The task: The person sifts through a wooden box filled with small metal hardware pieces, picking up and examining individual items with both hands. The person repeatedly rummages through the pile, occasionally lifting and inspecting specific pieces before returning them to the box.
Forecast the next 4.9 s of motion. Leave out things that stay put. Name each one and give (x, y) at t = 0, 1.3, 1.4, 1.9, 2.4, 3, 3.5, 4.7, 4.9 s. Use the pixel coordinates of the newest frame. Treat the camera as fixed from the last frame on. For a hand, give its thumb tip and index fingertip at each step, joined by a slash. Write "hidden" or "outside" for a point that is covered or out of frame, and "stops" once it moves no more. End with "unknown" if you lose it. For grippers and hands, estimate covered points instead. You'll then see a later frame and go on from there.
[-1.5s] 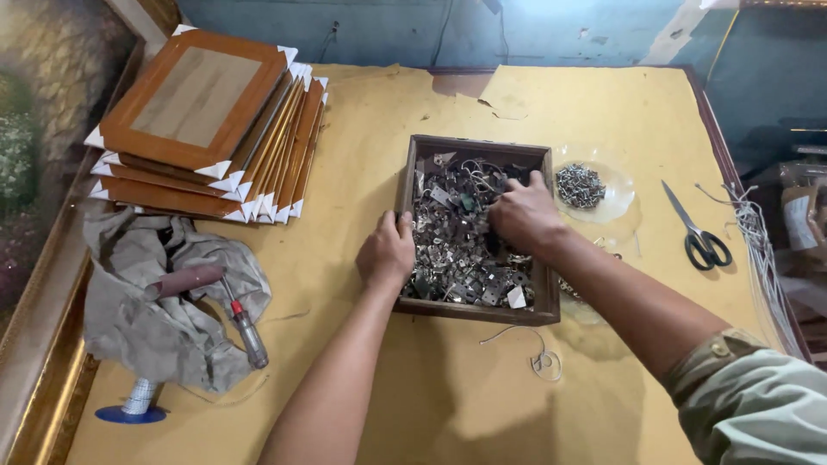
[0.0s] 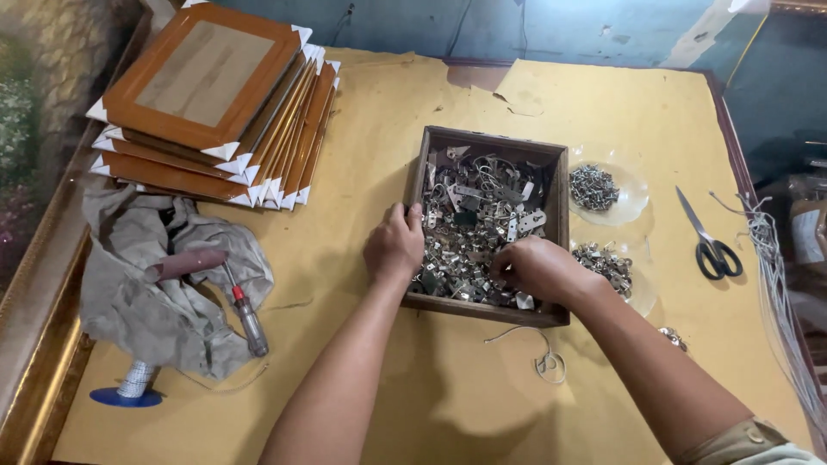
right hand: (505, 275)/(502, 280) (465, 246)/(467, 240) (464, 244)/(463, 237) (433, 233)/(425, 228) (457, 246)/(454, 240) (462, 240)/(461, 235) (469, 236)/(469, 237) (452, 239)/(452, 236) (474, 221)/(468, 220)

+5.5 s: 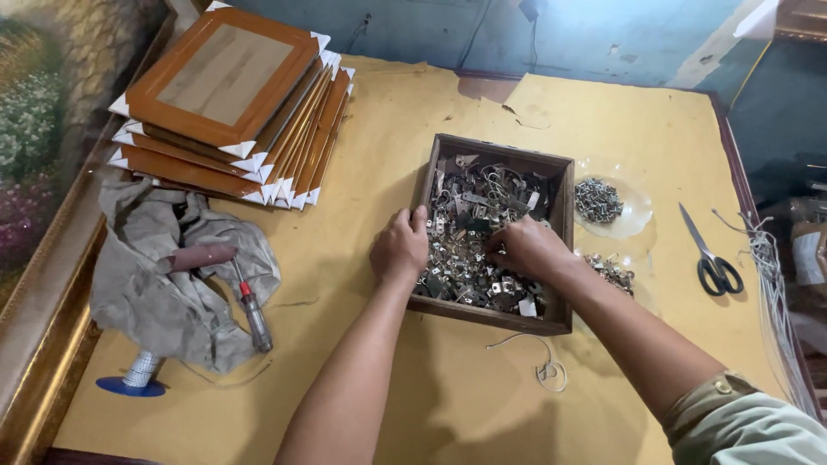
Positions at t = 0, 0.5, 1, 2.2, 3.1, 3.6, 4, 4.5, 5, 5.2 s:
right hand: (491, 261)/(490, 258) (486, 263)/(481, 259) (486, 243)/(489, 249) (473, 247)/(471, 247) (483, 211)/(482, 222) (457, 246)/(457, 242) (452, 240)/(460, 239) (456, 248)/(461, 250) (480, 270)/(474, 268) (506, 269)/(507, 267)

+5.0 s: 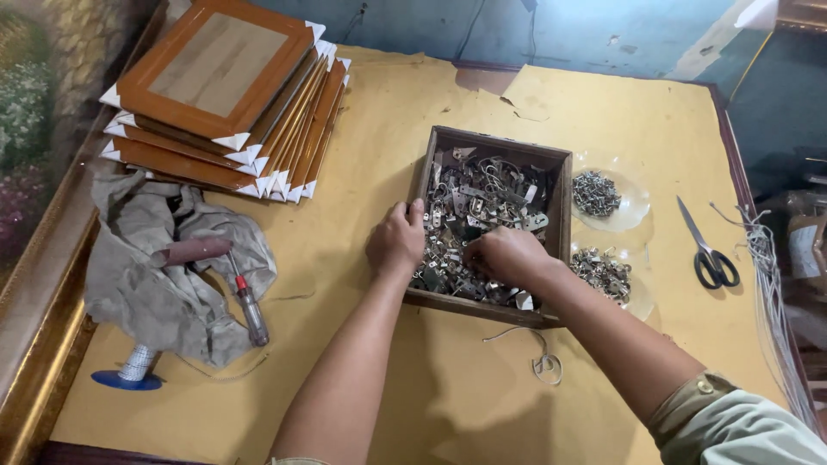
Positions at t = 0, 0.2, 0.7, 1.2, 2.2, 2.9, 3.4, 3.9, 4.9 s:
right hand: (476, 265)/(471, 263) (502, 263)/(503, 261) (480, 252)/(481, 250) (476, 252)/(475, 250) (471, 264)/(467, 255) (498, 241)/(493, 237) (467, 251)/(468, 247) (461, 253)/(462, 259) (453, 264)/(444, 259)

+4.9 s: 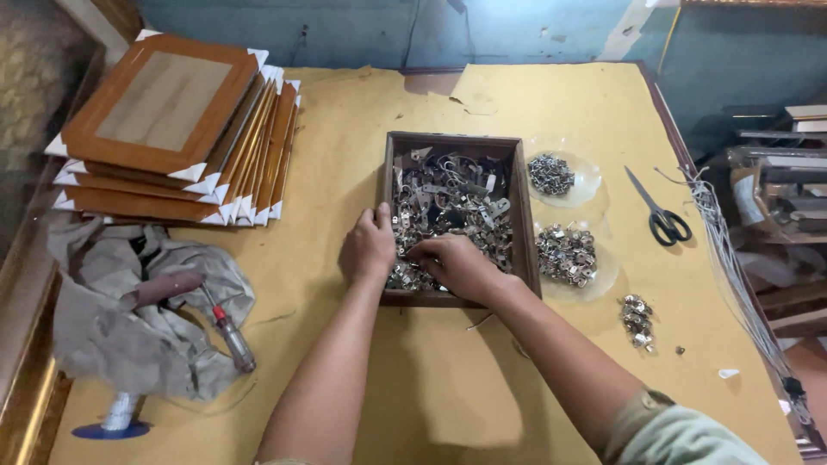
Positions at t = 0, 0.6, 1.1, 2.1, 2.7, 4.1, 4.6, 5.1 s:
right hand: (422, 261)/(413, 257) (423, 276)/(424, 271) (435, 248)/(442, 244) (436, 254)/(435, 253) (416, 265)/(425, 260) (412, 262)/(417, 259) (411, 278)/(413, 275) (421, 261)/(413, 256)

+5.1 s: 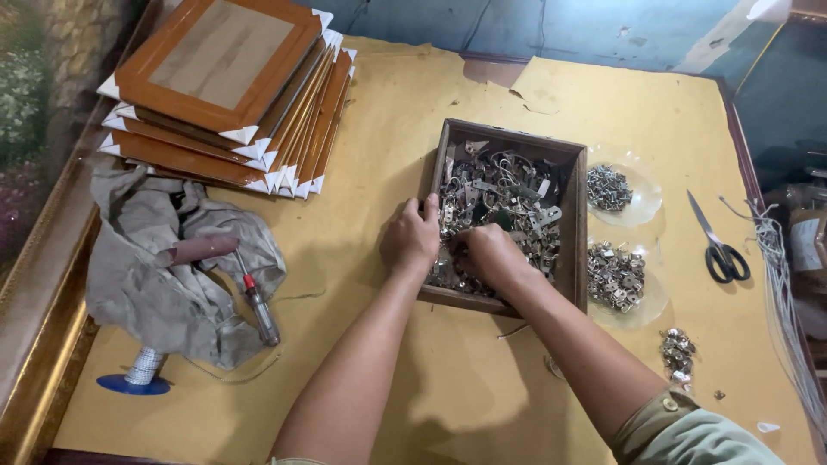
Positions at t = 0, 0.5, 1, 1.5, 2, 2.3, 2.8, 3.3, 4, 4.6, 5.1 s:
right hand: (459, 258)/(452, 252) (457, 255)/(454, 253) (479, 237)/(478, 237) (467, 268)/(469, 265) (476, 248)/(469, 245) (463, 264)/(461, 261) (480, 238)/(480, 240) (480, 270)/(487, 268) (506, 226)/(496, 234) (510, 235)/(491, 234) (473, 238)/(473, 233)

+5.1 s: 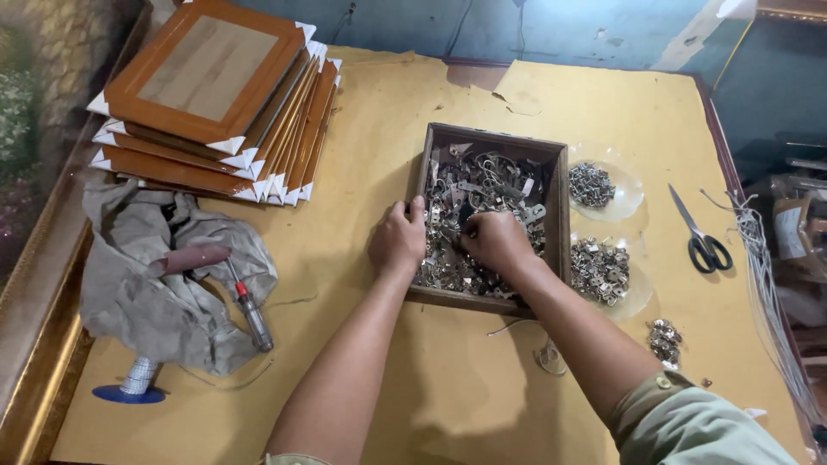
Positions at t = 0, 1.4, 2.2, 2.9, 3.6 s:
right hand: (461, 239)/(462, 234) (447, 272)/(445, 265) (448, 234)/(448, 251) (488, 260)/(482, 257) (474, 238)/(474, 237)

